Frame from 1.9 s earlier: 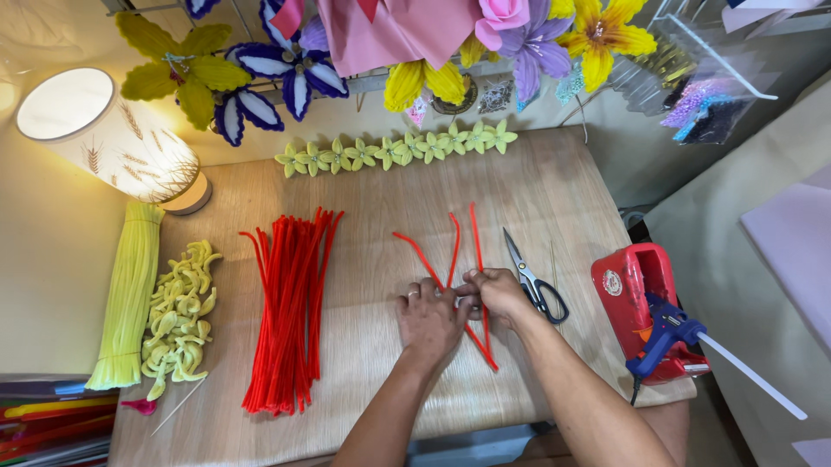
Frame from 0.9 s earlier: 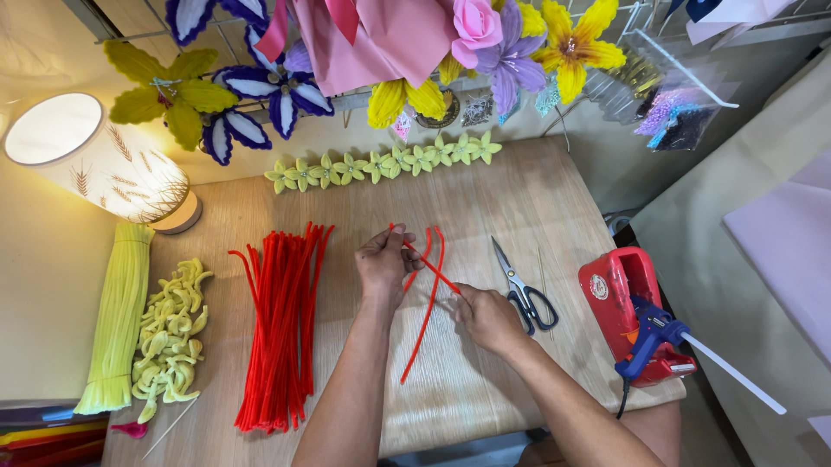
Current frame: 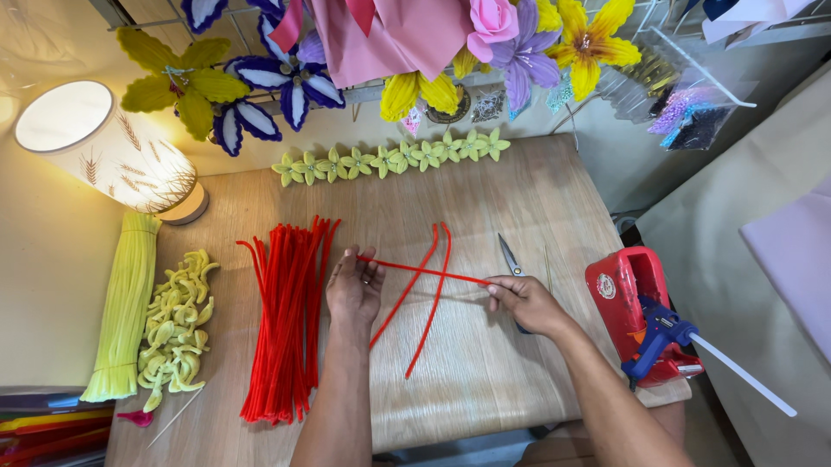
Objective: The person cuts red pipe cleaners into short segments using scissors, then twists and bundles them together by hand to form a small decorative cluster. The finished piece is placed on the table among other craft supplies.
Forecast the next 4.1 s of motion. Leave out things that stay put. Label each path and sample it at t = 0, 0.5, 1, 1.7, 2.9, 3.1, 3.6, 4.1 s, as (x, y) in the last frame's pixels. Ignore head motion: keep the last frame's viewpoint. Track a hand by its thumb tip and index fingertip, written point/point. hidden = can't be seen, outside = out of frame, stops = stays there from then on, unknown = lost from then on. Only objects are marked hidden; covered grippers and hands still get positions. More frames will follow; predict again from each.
red pipe cleaner (cut and folded short): (428, 271) (478, 278) (459, 289) (458, 293) (483, 289) (474, 289) (464, 312) (450, 297)
red pipe cleaner: (406, 291) (399, 296) (396, 290) (394, 290) (395, 247) stops
left hand: (349, 252)/(355, 249) (398, 300)/(393, 306) (438, 303)/(420, 307) (388, 302)/(387, 308) (396, 249)/(404, 245) (384, 249)/(393, 238) (421, 261)/(428, 254) (439, 269)/(445, 259)
right hand: (496, 289)/(480, 283) (490, 306)/(486, 315) (461, 310)/(477, 324) (477, 306)/(469, 298) (492, 294)/(491, 292) (488, 295)/(487, 291) (491, 264)/(472, 266) (456, 295)/(455, 306)

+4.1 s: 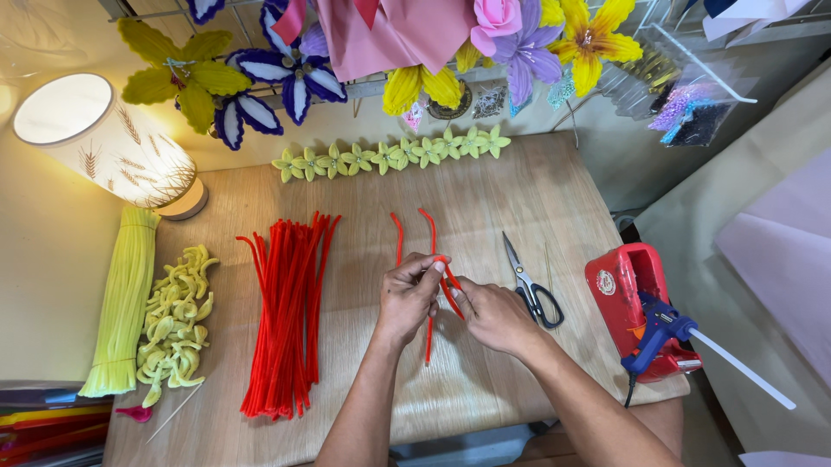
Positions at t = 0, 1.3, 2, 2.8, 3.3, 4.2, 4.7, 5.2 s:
red pipe cleaner (cut and folded short): (451, 292) (425, 266) (429, 264) (428, 265) (431, 266) (425, 293) (424, 287) (436, 275)
black-handled scissors: (526, 282) (526, 282) (526, 282) (526, 282) (526, 282) (524, 283) (481, 313) (468, 297)
left hand: (440, 263)/(446, 254) (384, 244)/(388, 238) (382, 244)/(387, 239) (378, 249)/(383, 242) (383, 258)/(391, 253) (429, 273)/(431, 264) (426, 265)/(423, 267) (439, 275)/(439, 272)
right hand: (457, 290)/(456, 301) (465, 286)/(459, 292) (458, 288)/(461, 262) (468, 292)/(461, 267) (475, 282)/(470, 264) (522, 315)/(538, 304) (490, 318)/(471, 365) (474, 288)/(451, 332)

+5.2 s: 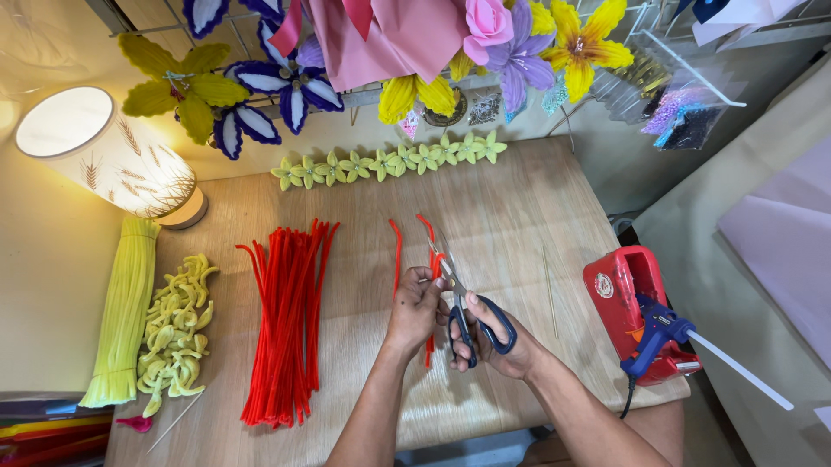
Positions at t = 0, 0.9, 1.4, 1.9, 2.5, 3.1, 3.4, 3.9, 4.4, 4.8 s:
red pipe cleaner (cut and folded short): (435, 279) (443, 303) (471, 303) (471, 308) (445, 313) (445, 329) (443, 330) (440, 320) (461, 276) (452, 294)
black-handled scissors: (464, 298) (468, 284) (546, 277) (529, 286) stops
left hand: (438, 279)/(438, 276) (447, 288)/(444, 285) (476, 279)/(471, 279) (469, 283)/(470, 284) (446, 287)/(451, 289) (457, 300)/(466, 302) (457, 301)/(465, 305) (452, 294)/(462, 298) (437, 289)/(440, 288) (434, 272)/(438, 266)
right hand: (472, 291)/(450, 336) (468, 281)/(458, 327) (535, 302)/(560, 299) (477, 311)/(474, 311) (508, 266)/(512, 266) (463, 280)/(460, 279) (456, 281)/(454, 282) (451, 287)/(451, 287) (490, 246)/(485, 241) (459, 275)/(454, 277)

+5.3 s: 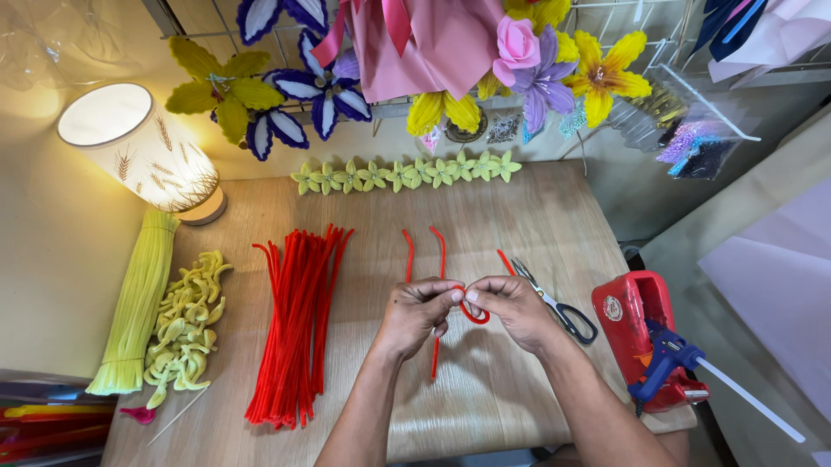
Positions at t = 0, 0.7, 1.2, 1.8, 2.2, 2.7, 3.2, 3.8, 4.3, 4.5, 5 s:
red pipe cleaner (cut and folded short): (474, 311) (455, 291) (451, 287) (456, 286) (454, 287) (456, 288) (486, 279) (474, 281) stops
red pipe cleaner: (443, 269) (443, 269) (443, 269) (443, 269) (443, 269) (443, 269) (439, 300) (447, 286) (482, 284) (481, 284) (493, 290)
left hand: (461, 294)/(463, 285) (436, 275)/(436, 279) (434, 274)/(434, 278) (431, 275)/(430, 278) (432, 276)/(432, 277) (436, 277)/(434, 279) (450, 349)/(425, 346) (441, 326)/(432, 331) (425, 335)/(420, 343) (423, 333)/(416, 344) (419, 318)/(418, 319)
right hand: (468, 295)/(464, 299) (455, 308)/(453, 279) (463, 297)/(456, 285) (475, 295)/(470, 283) (481, 298)/(476, 286) (481, 298)/(477, 289) (498, 297)/(500, 293) (479, 284)/(472, 283) (509, 255)/(500, 258) (524, 246)/(514, 251) (552, 232)/(536, 227)

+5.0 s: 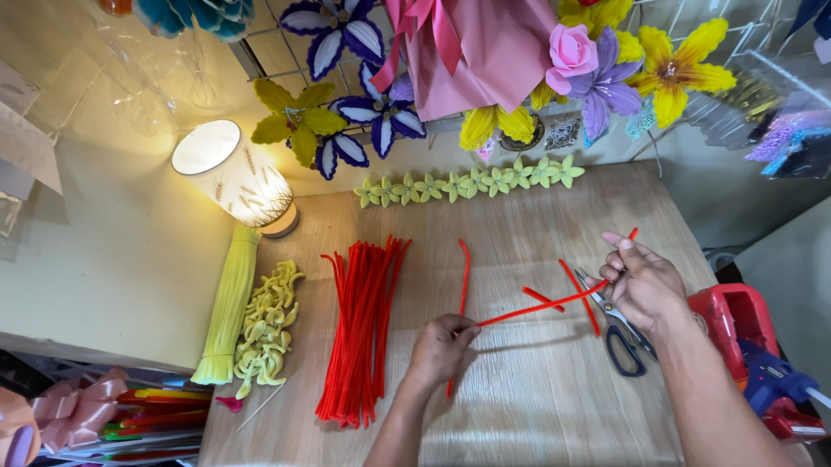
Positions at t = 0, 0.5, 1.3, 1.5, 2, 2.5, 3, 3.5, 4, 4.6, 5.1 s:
red pipe cleaner: (552, 304) (525, 346) (527, 339) (549, 353) (571, 354) (530, 296) (507, 278) (511, 282) (506, 281) (517, 296) (527, 295)
left hand: (477, 328)/(477, 330) (494, 288)/(495, 287) (521, 291)/(520, 284) (527, 293)/(526, 286) (536, 291)/(539, 290) (497, 257)/(496, 253) (461, 245)/(464, 244) (453, 250)/(456, 253) (452, 250)/(454, 251) (479, 251)/(479, 252) (506, 267)/(509, 266)
right hand: (621, 240)/(603, 236) (546, 292)/(541, 289) (526, 302)/(517, 300) (535, 303)/(529, 300) (535, 305)/(541, 302) (540, 309)/(547, 308) (547, 306)/(550, 298) (554, 304)/(549, 295) (554, 307)/(549, 301) (542, 339)/(522, 318) (545, 322)/(528, 314)

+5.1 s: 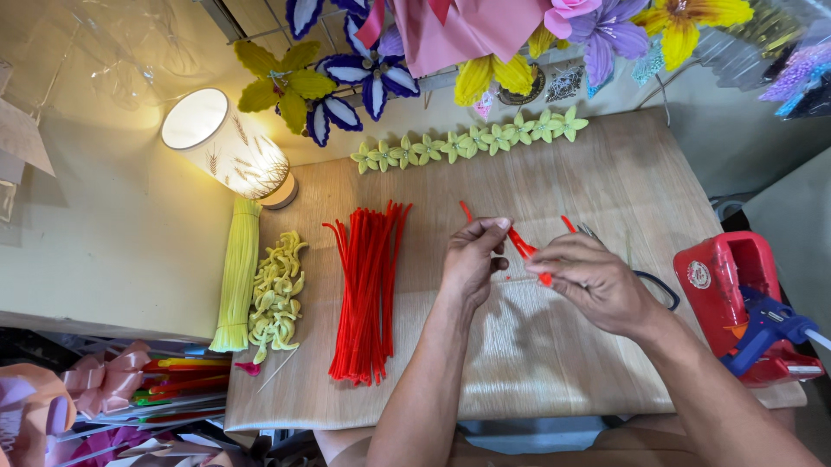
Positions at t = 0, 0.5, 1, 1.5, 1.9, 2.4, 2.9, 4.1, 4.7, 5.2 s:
red pipe cleaner: (525, 250) (540, 255) (550, 266) (528, 245) (533, 245) (530, 245) (529, 244) (534, 243) (527, 243) (534, 237)
left hand: (506, 224)/(508, 223) (528, 236)/(530, 238) (532, 242)/(537, 246) (508, 229)/(509, 225) (514, 234)/(515, 225) (509, 232)/(513, 228) (505, 228)/(509, 223) (513, 229)/(516, 226) (512, 225)/(516, 224) (513, 219)/(517, 216)
right hand: (544, 276)/(527, 269) (539, 259)/(537, 273) (544, 267)/(543, 280) (545, 262)/(538, 255) (544, 266)/(539, 245) (543, 262)/(539, 249) (549, 257)/(546, 257) (555, 255)/(534, 251) (542, 265)/(535, 264) (553, 255)/(543, 262)

